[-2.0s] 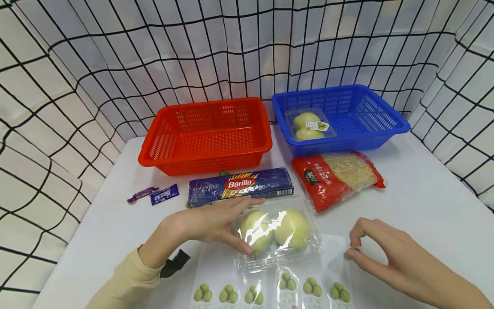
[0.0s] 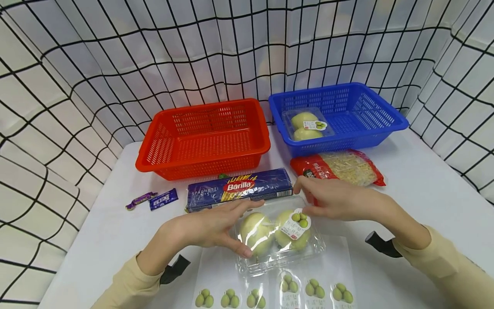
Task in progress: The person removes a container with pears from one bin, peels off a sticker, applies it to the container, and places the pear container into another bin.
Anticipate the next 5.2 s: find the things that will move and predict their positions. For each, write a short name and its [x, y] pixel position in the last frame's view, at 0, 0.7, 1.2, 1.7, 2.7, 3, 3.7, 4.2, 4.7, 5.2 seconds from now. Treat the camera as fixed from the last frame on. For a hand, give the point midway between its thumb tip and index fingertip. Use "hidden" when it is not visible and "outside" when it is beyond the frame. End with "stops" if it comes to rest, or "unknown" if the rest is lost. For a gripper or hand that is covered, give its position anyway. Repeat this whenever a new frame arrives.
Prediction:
clear plastic container of two pears: [276, 233] [276, 235] [277, 234] [278, 234] [283, 239] [286, 237] [338, 131] [360, 93] [354, 114] [351, 121]
white sticker with pear picture: [296, 224] [294, 223] [291, 227] [294, 225] [297, 250] [297, 248] [357, 134] hidden hidden hidden
left hand: [248, 226] [249, 225] [248, 225] [249, 225] [242, 216] unknown
right hand: [288, 204] [268, 219] [264, 222] [269, 217] [263, 239] [263, 236] [326, 122] [344, 73] [338, 95] [336, 108]

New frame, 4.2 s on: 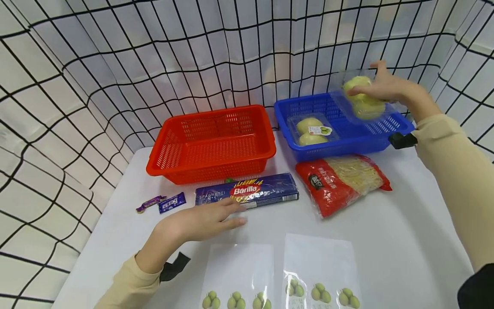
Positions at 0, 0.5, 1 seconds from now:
clear plastic container of two pears: [364, 98] [359, 119] [357, 125]
right hand: [348, 79] [343, 100] [341, 113]

